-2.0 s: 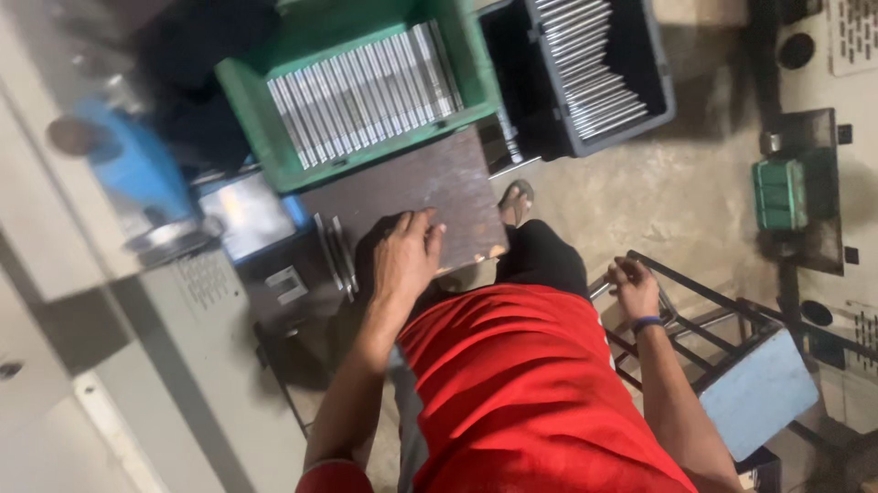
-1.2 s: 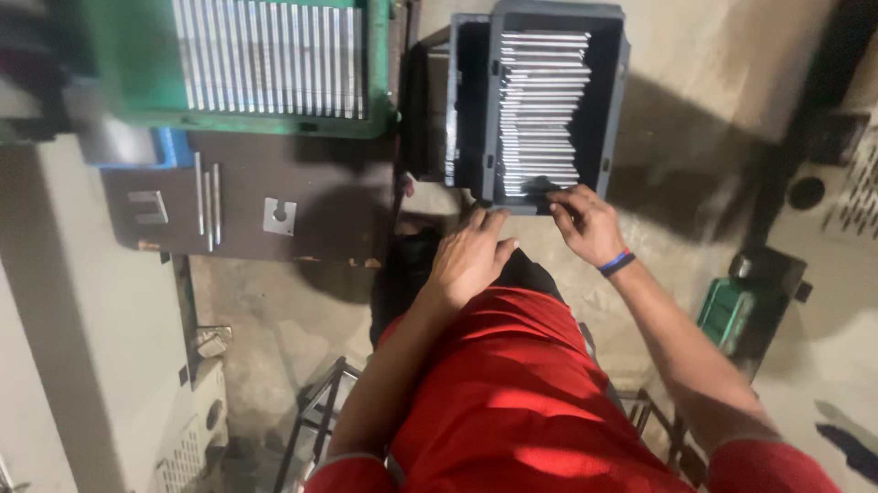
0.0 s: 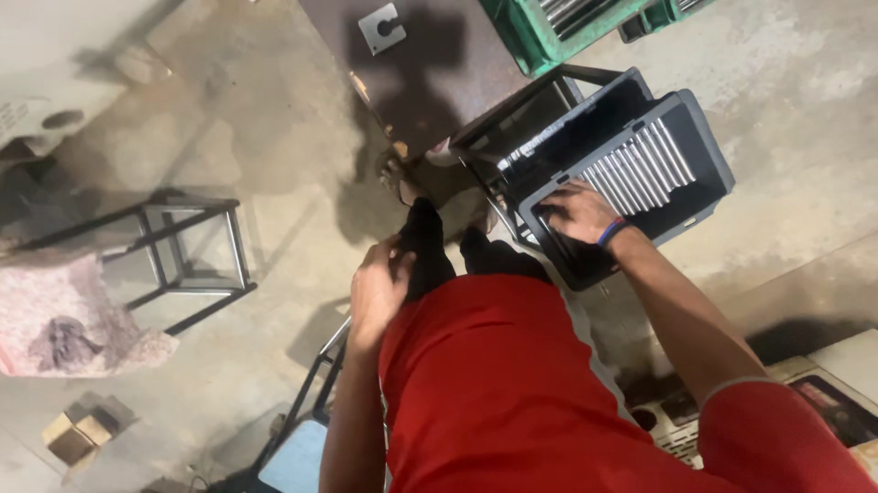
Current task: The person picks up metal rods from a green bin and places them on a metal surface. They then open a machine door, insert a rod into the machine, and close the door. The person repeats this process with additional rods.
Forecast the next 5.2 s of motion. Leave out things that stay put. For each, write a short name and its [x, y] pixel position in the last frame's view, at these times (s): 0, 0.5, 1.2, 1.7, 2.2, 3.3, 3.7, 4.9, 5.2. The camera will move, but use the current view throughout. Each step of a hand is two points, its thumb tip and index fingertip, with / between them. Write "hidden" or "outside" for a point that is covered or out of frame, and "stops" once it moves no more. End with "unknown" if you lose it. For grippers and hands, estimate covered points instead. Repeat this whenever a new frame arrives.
bundle of shiny metal rods: [556, 215] [549, 214] [560, 222] [571, 214] [645, 200] [462, 76] [459, 58] [430, 77] [430, 77]
square metal gauge plate with keyhole slot: [383, 29] [383, 29] [383, 29] [383, 29] [383, 29] [454, 155] [466, 152] [476, 128] [485, 129]
left hand: [410, 254]/[396, 235] [420, 252]/[409, 233] [423, 250]/[412, 232] [431, 246]/[420, 224] [433, 177]/[419, 144] [501, 188]/[498, 162] [511, 189]/[509, 165] [521, 176]/[489, 151] [481, 161]/[445, 124]
right hand: [551, 218]/[544, 201] [544, 234]/[535, 211] [564, 247]/[546, 222] [568, 239]/[558, 212] [658, 186]/[661, 166] [443, 109]/[417, 77] [452, 107]/[402, 68] [478, 118]/[462, 82] [493, 160]/[479, 134]

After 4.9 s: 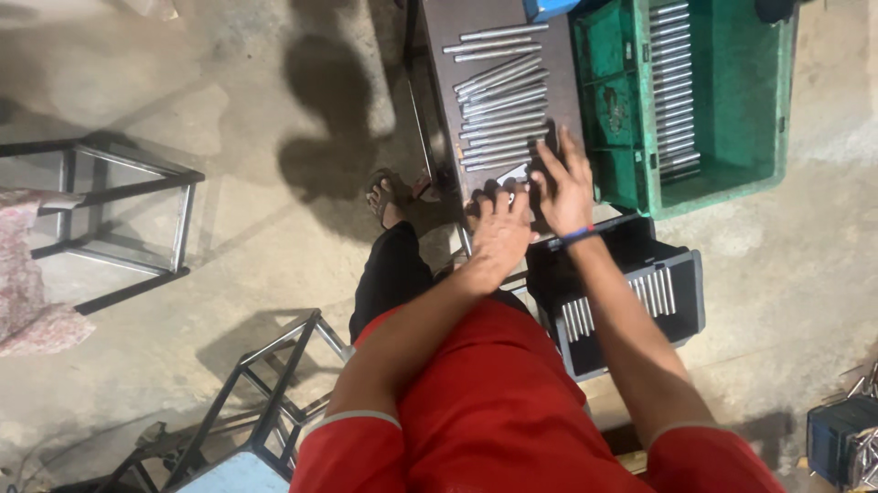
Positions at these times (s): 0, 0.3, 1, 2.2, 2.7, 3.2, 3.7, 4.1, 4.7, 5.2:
single shiny metal rod: hidden hidden hidden hidden hidden hidden [446, 87] [429, 48] outside outside
left hand: [536, 239]/[518, 206] [519, 213]/[507, 169] [527, 184]/[515, 125] [275, 288]/[263, 285] [192, 240]/[184, 238] [179, 230]/[173, 231] [79, 38]/[74, 36] outside outside outside
right hand: [529, 177]/[535, 144] [521, 215]/[522, 189] [529, 236]/[531, 209] [503, 185]/[498, 167] [467, 162]/[487, 150] [471, 92]/[514, 103] [444, 72]/[489, 91] [449, 39]/[443, 48] outside outside

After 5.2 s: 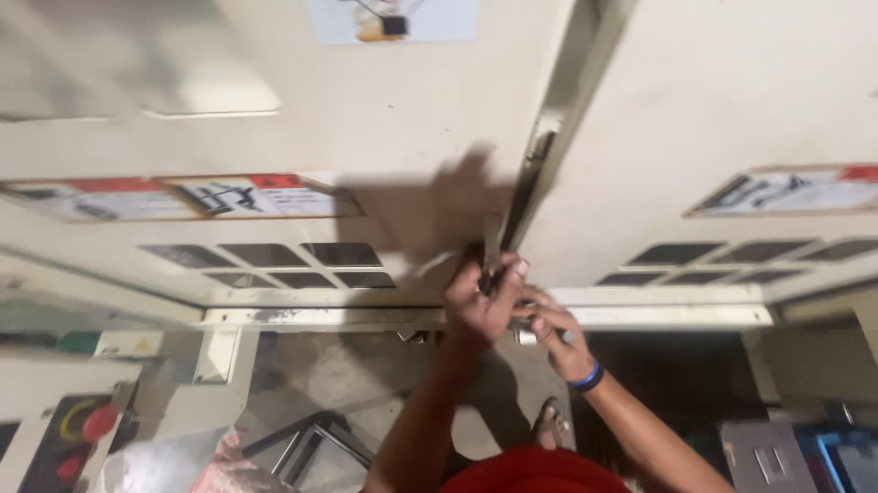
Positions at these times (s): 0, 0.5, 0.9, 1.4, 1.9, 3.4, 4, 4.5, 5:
single shiny metal rod: [549, 329] [533, 329] [532, 333] [532, 334] [538, 327] [534, 333] [528, 332] stops
right hand: [540, 323]/[520, 316] [514, 325]/[504, 329] [513, 326]/[497, 327] [511, 326]/[500, 329] [517, 322]/[504, 338] [516, 322]/[502, 331] [511, 322]/[495, 319] [507, 323]/[492, 317] [506, 327]/[490, 322]

